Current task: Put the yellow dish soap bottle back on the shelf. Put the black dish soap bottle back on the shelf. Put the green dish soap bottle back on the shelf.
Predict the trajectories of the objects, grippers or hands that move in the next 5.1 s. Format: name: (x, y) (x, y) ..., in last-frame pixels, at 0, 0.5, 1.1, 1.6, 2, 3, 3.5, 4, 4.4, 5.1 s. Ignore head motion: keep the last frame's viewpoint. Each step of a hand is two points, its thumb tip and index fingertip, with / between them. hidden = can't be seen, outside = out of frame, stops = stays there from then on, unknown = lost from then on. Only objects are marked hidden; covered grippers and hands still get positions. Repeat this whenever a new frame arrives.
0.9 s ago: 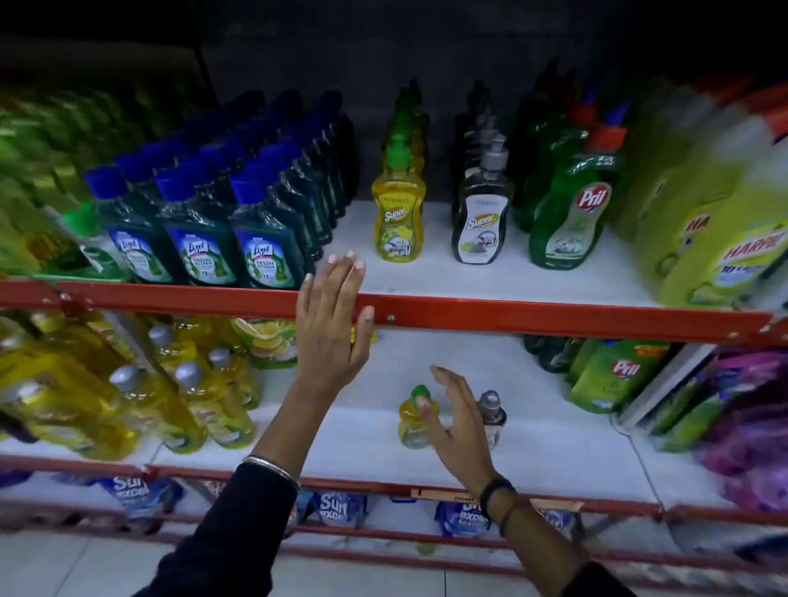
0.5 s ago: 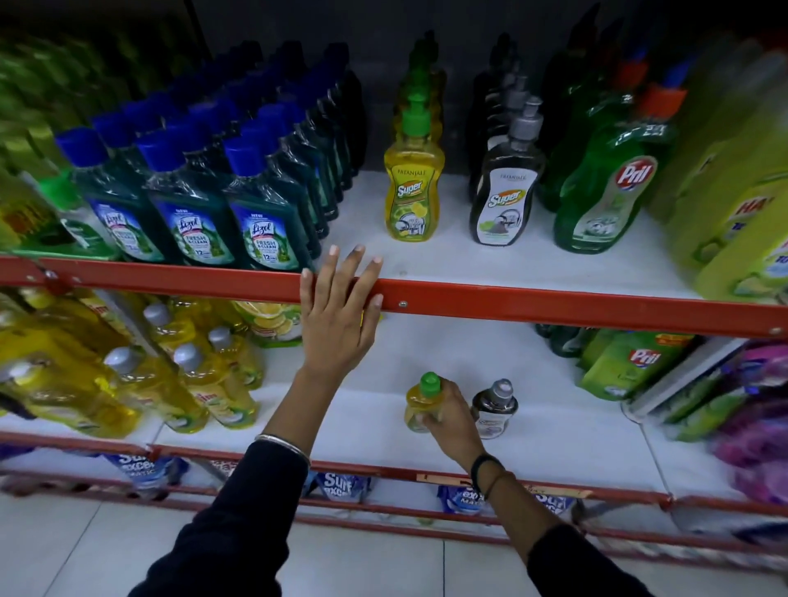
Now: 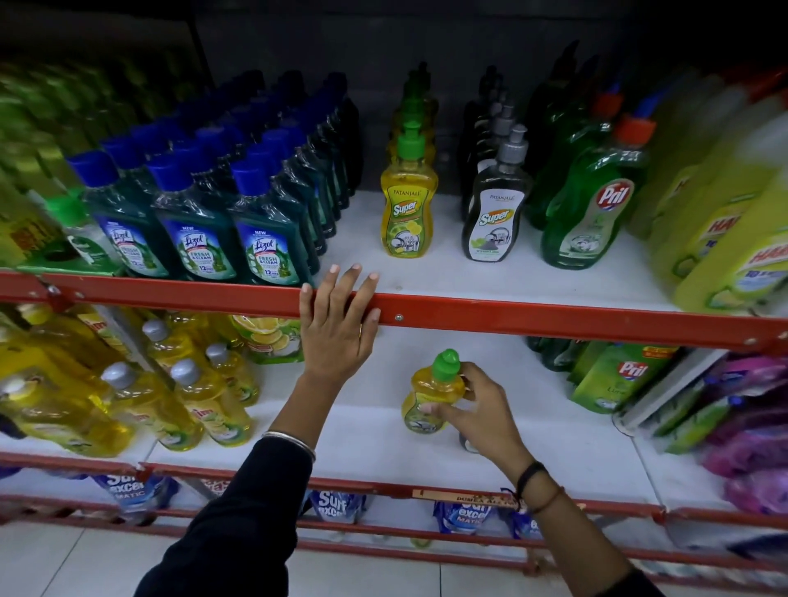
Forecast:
yellow dish soap bottle with green cap: (432, 395) (465, 239) (410, 233) stops
black dish soap bottle with grey cap: (491, 427) (491, 427) (491, 427) (491, 427) (485, 426) (540, 226) (508, 239) stops
left hand: (372, 300)/(366, 266) (370, 298)/(361, 268) (371, 297)/(361, 267) (370, 299)/(361, 270) (369, 299)/(358, 269) (370, 299)/(356, 268) (373, 301)/(356, 267) (492, 268)/(485, 216) stops
right hand: (422, 408)/(436, 373) (449, 240)/(476, 198) (393, 227)/(420, 192) (487, 375)/(491, 353) (489, 442)/(490, 406) (527, 235)/(557, 192) (494, 243)/(517, 203) outside outside outside

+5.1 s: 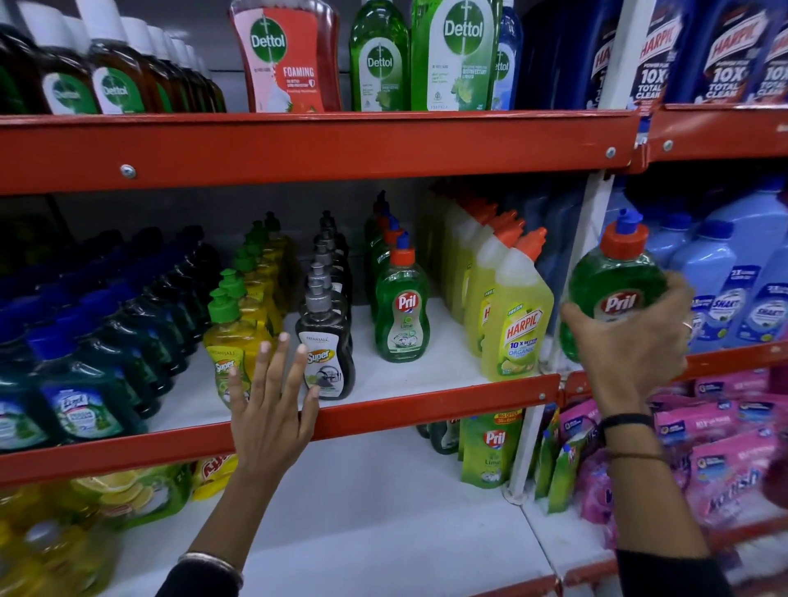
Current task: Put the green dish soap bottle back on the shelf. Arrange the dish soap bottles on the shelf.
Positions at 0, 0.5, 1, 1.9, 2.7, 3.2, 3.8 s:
black dish soap bottle with grey cap: (325, 348) (325, 348) (325, 348) (325, 348) (320, 353) (314, 357) (299, 358)
green Pril dish soap bottle: (613, 295) (420, 322) (403, 329) stops
left hand: (311, 379)/(294, 339) (311, 380)/(296, 337) (318, 379)/(301, 340) (376, 338)/(380, 315) (245, 353)/(291, 318) (243, 357)/(285, 323) (136, 368)/(201, 330)
right hand: (567, 297)/(663, 276) (383, 319)/(458, 291) (388, 314)/(437, 298) (477, 328)/(437, 314) (376, 342)/(344, 330) (375, 343)/(345, 331) (243, 365)/(256, 335)

